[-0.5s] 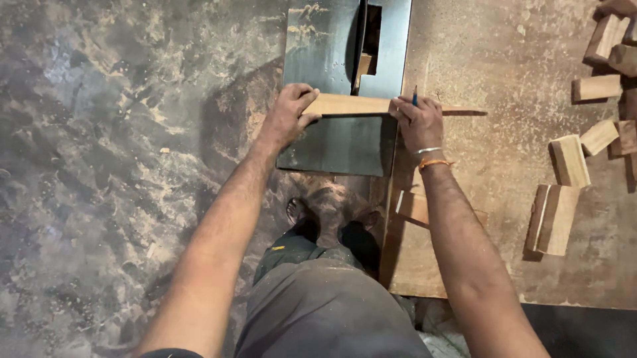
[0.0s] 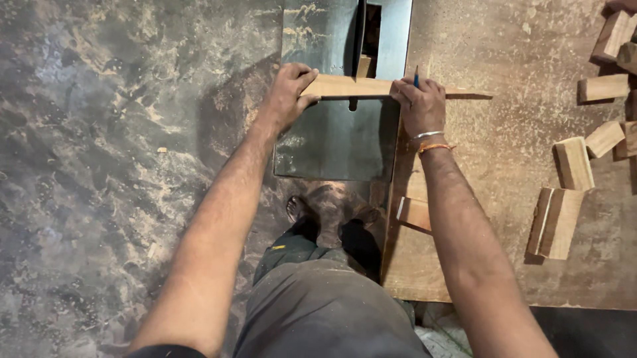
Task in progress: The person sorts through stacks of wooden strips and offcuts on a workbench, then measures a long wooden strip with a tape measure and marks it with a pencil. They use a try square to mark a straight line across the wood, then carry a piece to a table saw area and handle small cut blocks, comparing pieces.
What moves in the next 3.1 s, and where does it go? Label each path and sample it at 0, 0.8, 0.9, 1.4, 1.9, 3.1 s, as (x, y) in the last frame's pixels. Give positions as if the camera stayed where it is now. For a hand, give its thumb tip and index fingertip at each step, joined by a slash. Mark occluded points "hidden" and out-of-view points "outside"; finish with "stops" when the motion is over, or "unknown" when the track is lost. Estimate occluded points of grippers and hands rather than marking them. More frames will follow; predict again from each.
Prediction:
long tapered wooden strip: (390, 89) (450, 126) (454, 143) (444, 160) (510, 161) (510, 161)
short pale wooden block: hidden (295, 90) (303, 116) (340, 147) (339, 145) (310, 57)
blue pencil: (416, 78) (464, 106) (472, 121) (422, 136) (387, 142) (420, 67)
left hand: (324, 96)/(323, 64) (292, 100)/(294, 96) (294, 119)/(305, 120) (335, 158)/(325, 127) (324, 158)/(323, 130) (317, 65)/(310, 40)
right hand: (395, 91)/(395, 81) (440, 114)/(442, 103) (442, 128)/(449, 115) (400, 147)/(410, 127) (368, 157)/(369, 139) (396, 77)/(400, 64)

